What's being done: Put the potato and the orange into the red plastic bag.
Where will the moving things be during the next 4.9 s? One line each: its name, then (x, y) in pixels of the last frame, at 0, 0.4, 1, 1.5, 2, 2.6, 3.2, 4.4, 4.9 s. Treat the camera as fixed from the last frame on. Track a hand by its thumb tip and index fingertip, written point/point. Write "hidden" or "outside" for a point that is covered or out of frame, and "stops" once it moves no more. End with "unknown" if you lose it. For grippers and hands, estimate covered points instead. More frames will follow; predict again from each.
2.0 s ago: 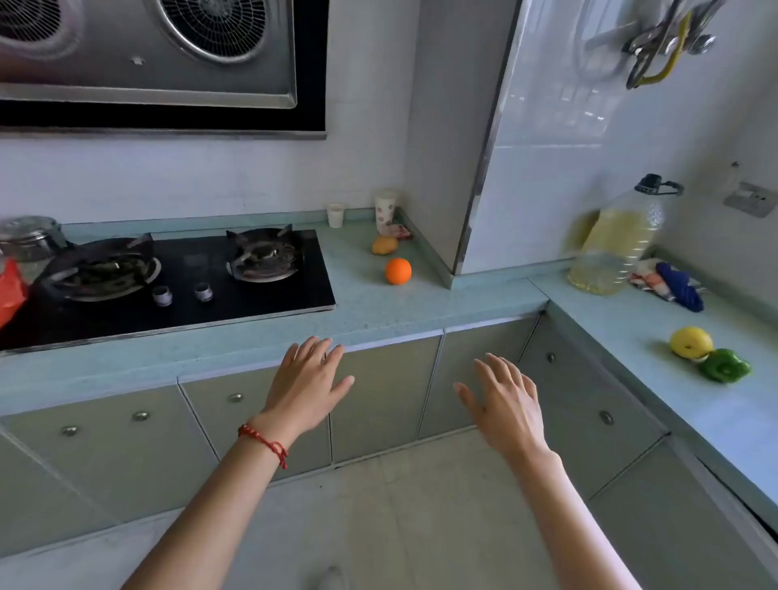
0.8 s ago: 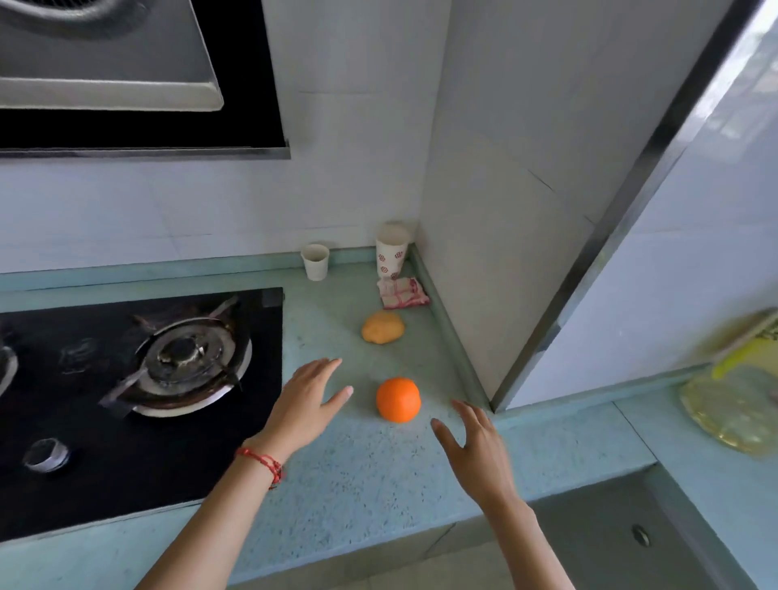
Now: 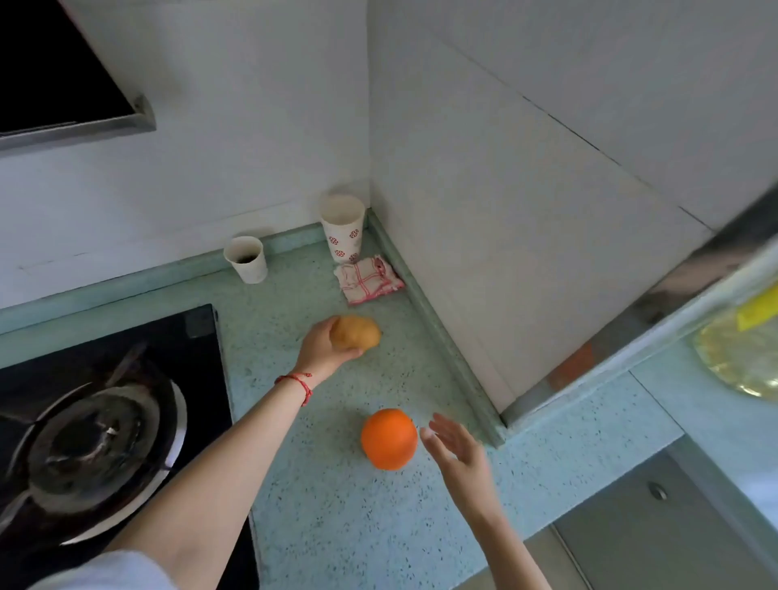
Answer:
potato: (356, 333) (356, 328) (301, 408) (259, 501) outside hidden hidden hidden hidden
orange: (389, 439) (389, 439) (387, 438) (379, 474) outside outside hidden hidden hidden
left hand: (365, 350)/(341, 323) (367, 341)/(342, 317) (302, 415)/(289, 409) (269, 509)/(246, 498) outside unknown
right hand: (419, 430)/(424, 413) (411, 430)/(420, 412) (378, 446)/(398, 408) (375, 488)/(384, 441) outside unknown

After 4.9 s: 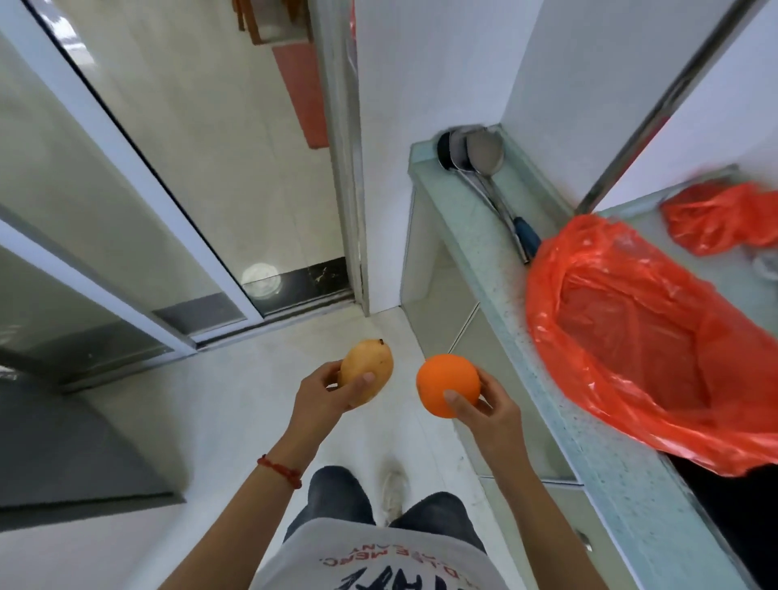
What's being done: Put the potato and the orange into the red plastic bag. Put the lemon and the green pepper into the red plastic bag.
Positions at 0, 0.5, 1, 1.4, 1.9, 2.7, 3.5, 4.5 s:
potato: (366, 371) (448, 324) (540, 311) (612, 298) (633, 300) (634, 312) (631, 321) (631, 321)
orange: (447, 384) (527, 401) (607, 402) (685, 358) (675, 357) stops
left hand: (370, 372)/(356, 361) (453, 325)/(443, 320) (550, 310)/(536, 304) (624, 298)/(611, 288) (663, 293)/(624, 300) (667, 297)/(624, 297) (622, 311)/(619, 301) (564, 514)/(575, 488)
right hand: (444, 392)/(465, 363) (522, 401)/(555, 395) (602, 396)/(635, 402) (691, 353)/(715, 357) (686, 340)/(703, 362) (693, 347)/(719, 369) (654, 363)/(691, 381) outside

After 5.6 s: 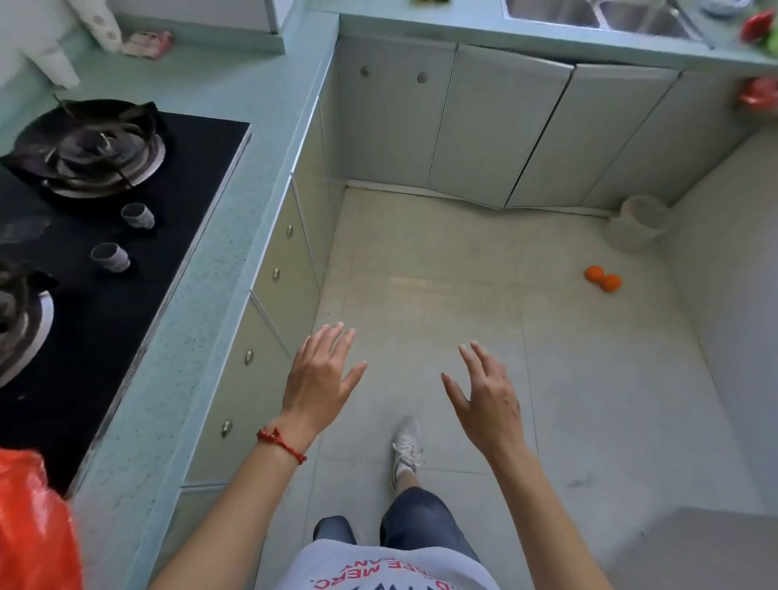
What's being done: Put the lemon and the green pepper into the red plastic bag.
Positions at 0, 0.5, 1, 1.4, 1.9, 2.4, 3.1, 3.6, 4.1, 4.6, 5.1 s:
left hand: (361, 363)/(347, 343) (407, 218)/(391, 213) (399, 105)/(387, 105) (408, 48)/(397, 52) outside outside outside outside outside outside outside
right hand: (446, 376)/(462, 350) (472, 225)/(480, 220) (456, 117)/(464, 119) (460, 50)/(469, 53) (482, 0)/outside outside outside outside outside outside outside

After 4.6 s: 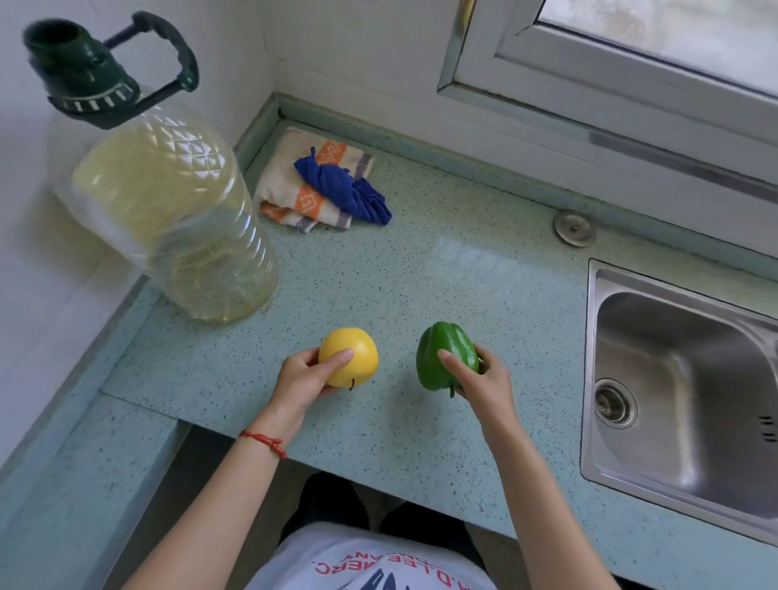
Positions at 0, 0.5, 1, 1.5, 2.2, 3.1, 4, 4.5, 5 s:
yellow lemon: (349, 358) (302, 426) outside outside outside hidden hidden hidden hidden
green bell pepper: (446, 356) (408, 389) (318, 518) outside outside hidden hidden hidden hidden
left hand: (348, 350)/(341, 349) (298, 428)/(289, 422) outside outside outside unknown
right hand: (440, 351)/(456, 339) (406, 393)/(414, 372) (319, 531)/(313, 500) outside outside unknown

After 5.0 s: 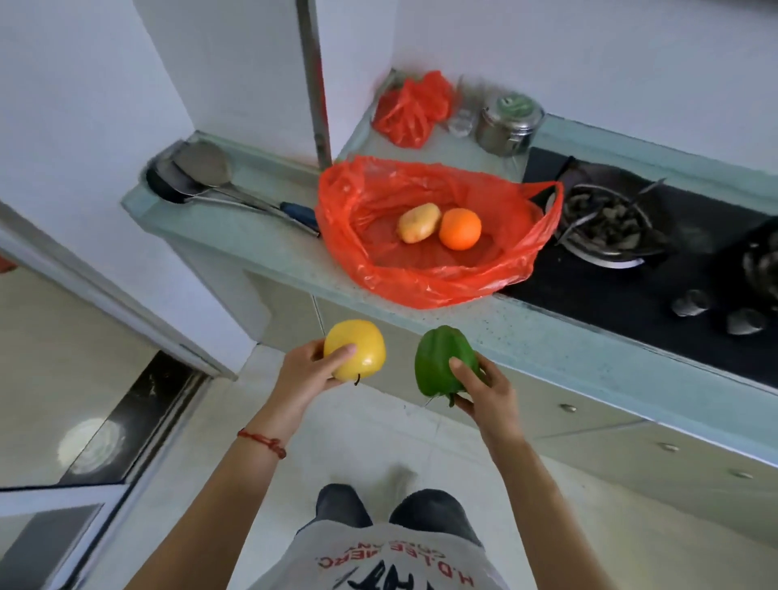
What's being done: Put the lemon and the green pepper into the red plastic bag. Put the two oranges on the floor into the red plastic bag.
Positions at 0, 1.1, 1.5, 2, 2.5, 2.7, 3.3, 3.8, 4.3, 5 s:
yellow lemon: (355, 349) (387, 218) (377, 217) (373, 224) (376, 218) (376, 220) (376, 220) (376, 220) hidden hidden
green bell pepper: (445, 361) (453, 222) (428, 233) (431, 260) (429, 257) (428, 260) (428, 260) (428, 260) (428, 260) hidden
left hand: (354, 343)/(347, 348) (389, 203)/(381, 205) (379, 202)/(376, 202) (381, 213)/(373, 216) (385, 198)/(373, 206) (381, 206)/(375, 189) (431, 258)/(443, 249) (481, 367)/(507, 349) (489, 575)/(527, 559) outside
right hand: (450, 359)/(458, 348) (457, 215)/(468, 220) (429, 223)/(446, 232) (427, 240)/(456, 263) (427, 237)/(457, 258) (432, 237)/(463, 252) (458, 314)/(494, 320) (483, 487)/(525, 523) outside outside

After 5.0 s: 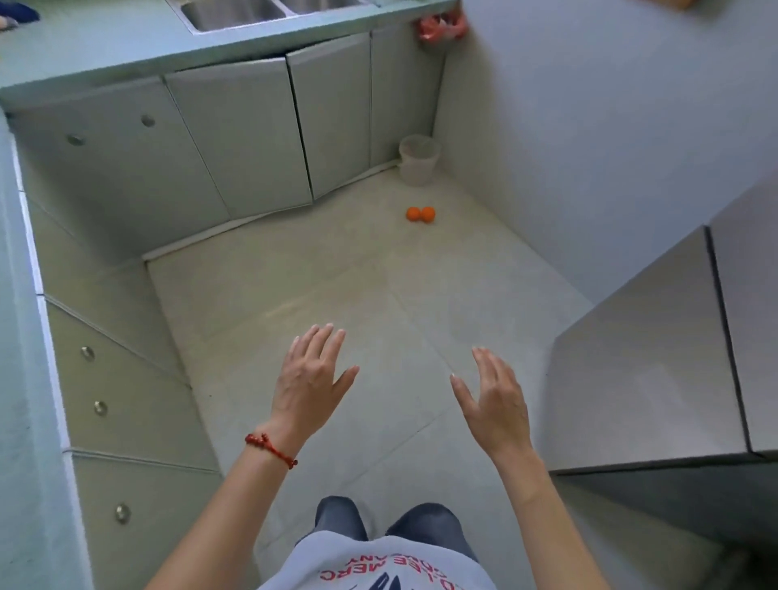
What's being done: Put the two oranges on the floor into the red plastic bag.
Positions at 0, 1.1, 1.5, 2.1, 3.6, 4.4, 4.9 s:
orange: (413, 214) (413, 214) (413, 214) (413, 214) (413, 214) (413, 210) (412, 187)
orange: (428, 214) (428, 214) (428, 214) (428, 214) (428, 214) (428, 212) (435, 187)
left hand: (353, 366)/(335, 343) (420, 141)/(405, 141) (424, 89)/(413, 91) (436, 73)/(424, 78) (412, 206)/(405, 206) (414, 207)/(409, 208) (411, 182)/(406, 186)
right hand: (453, 376)/(474, 348) (485, 144)/(493, 147) (479, 98)/(489, 90) (476, 82)/(482, 80) (429, 205)/(433, 208) (427, 207)/(431, 209) (436, 182)/(438, 184)

